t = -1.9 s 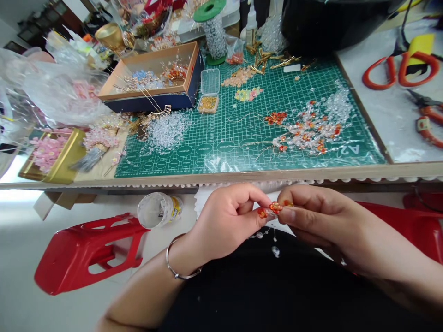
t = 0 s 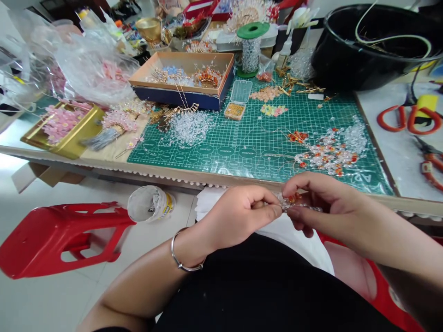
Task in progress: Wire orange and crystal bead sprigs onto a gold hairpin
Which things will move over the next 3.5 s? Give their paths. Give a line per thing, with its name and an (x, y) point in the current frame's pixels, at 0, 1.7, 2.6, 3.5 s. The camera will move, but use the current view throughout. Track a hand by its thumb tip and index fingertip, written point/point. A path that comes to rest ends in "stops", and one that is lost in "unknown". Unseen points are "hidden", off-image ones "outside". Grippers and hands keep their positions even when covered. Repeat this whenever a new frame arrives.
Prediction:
left hand: (289, 213)/(280, 220) (287, 205)/(279, 213) (280, 208)/(281, 215) (280, 209)/(283, 221)
right hand: (283, 207)/(284, 203) (308, 228)/(299, 222) (310, 229)/(302, 196) (303, 221)/(292, 221)

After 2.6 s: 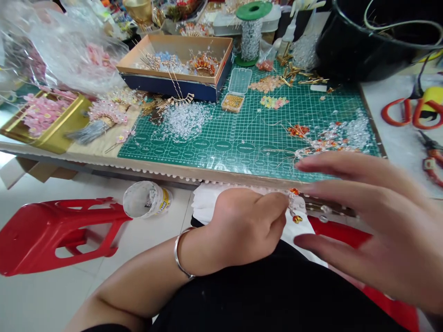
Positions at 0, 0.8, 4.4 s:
orange and crystal bead sprig: (297, 205) (290, 202) (326, 230)
left hand: (280, 209)/(281, 216) (280, 209)/(282, 221) (369, 234)/(322, 236)
right hand: (312, 232)/(305, 197) (304, 223)/(294, 223) (353, 209)/(334, 215)

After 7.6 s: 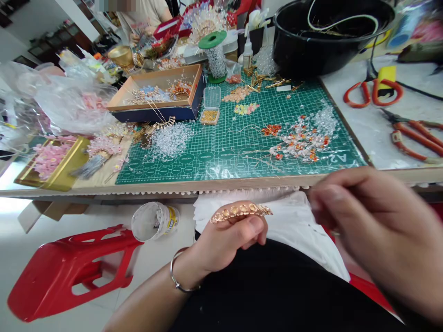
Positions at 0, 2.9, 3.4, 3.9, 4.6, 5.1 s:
orange and crystal bead sprig: hidden hidden hidden (331, 227) (319, 226) hidden
gold fan-shaped hairpin: (241, 211) (244, 225) (243, 226) (257, 210) (244, 190) (232, 190)
left hand: (263, 221)/(254, 245) (257, 231)/(248, 227) (252, 239)/(247, 227) (268, 220)/(267, 227) (269, 202)/(254, 210) (251, 203)/(238, 204)

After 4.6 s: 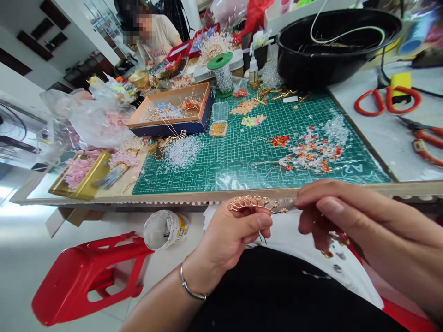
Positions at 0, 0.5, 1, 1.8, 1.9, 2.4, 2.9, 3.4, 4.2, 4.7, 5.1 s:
orange and crystal bead sprig: (334, 243) hidden hidden (297, 246) (297, 246) (294, 238) (290, 227) (326, 267) (348, 286) (334, 269) (325, 265)
gold fan-shaped hairpin: (255, 204) (243, 203) (248, 209) (253, 219) (253, 219) (257, 218) (252, 216) (257, 218) (271, 247) (288, 226) (281, 208)
left hand: (280, 217)/(266, 224) (262, 218)/(249, 218) (267, 223)/(258, 225) (274, 236)/(261, 228) (273, 236)/(261, 228) (278, 237)/(267, 209) (275, 229)/(265, 240) (277, 232)/(273, 215) (285, 244)/(288, 251) (283, 215)/(285, 226) (286, 224)/(275, 233)

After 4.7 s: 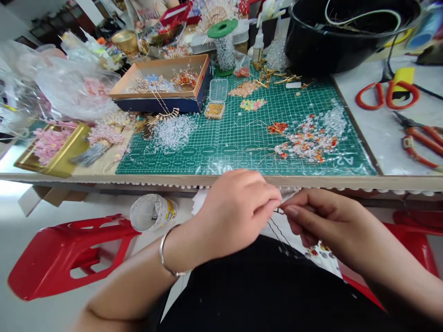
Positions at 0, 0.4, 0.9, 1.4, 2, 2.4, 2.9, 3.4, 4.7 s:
orange and crystal bead sprig: (316, 251) (309, 247) (314, 245) (316, 241) (328, 219) (324, 210) (271, 171) (274, 179) (276, 176)
gold fan-shaped hairpin: (278, 211) (273, 193) (273, 222) (267, 214) (268, 216) (265, 208) (267, 182) (254, 182) (262, 180)
left hand: (275, 200)/(274, 211) (276, 209)/(263, 218) (275, 237)/(260, 257) (276, 224)/(278, 211) (279, 224)/(286, 226) (269, 211)/(279, 217) (264, 188)/(266, 185) (263, 183)/(268, 184) (260, 183)/(270, 177)
right hand: (281, 207)/(290, 225) (288, 198)/(286, 206) (284, 217)/(283, 224) (285, 214)/(282, 220) (298, 211)/(303, 225) (296, 201)/(290, 207) (258, 200)/(260, 209) (281, 198)/(276, 215) (272, 192)/(275, 201)

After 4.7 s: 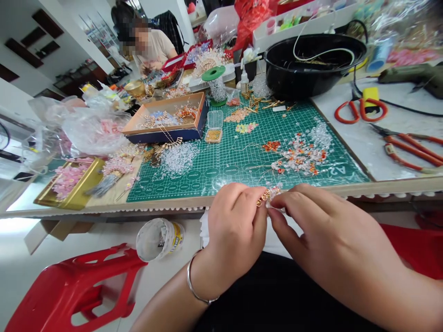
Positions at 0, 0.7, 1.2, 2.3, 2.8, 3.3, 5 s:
orange and crystal bead sprig: (274, 193) (271, 188) (273, 199) (288, 203) (319, 222) (278, 177) (291, 190)
gold fan-shaped hairpin: (263, 197) (262, 194) (264, 200) (267, 209) (279, 217) (269, 185) (270, 197)
left hand: (261, 200)/(269, 194) (261, 198)/(269, 195) (261, 201)/(271, 197) (263, 208)/(275, 200) (275, 217)/(289, 210) (263, 187)/(269, 177) (272, 196)/(281, 193)
right hand: (273, 208)/(277, 215) (274, 199)/(276, 210) (279, 208)/(286, 225) (299, 194)/(277, 207) (300, 216)/(298, 220) (292, 227)/(287, 238) (285, 207)/(273, 217)

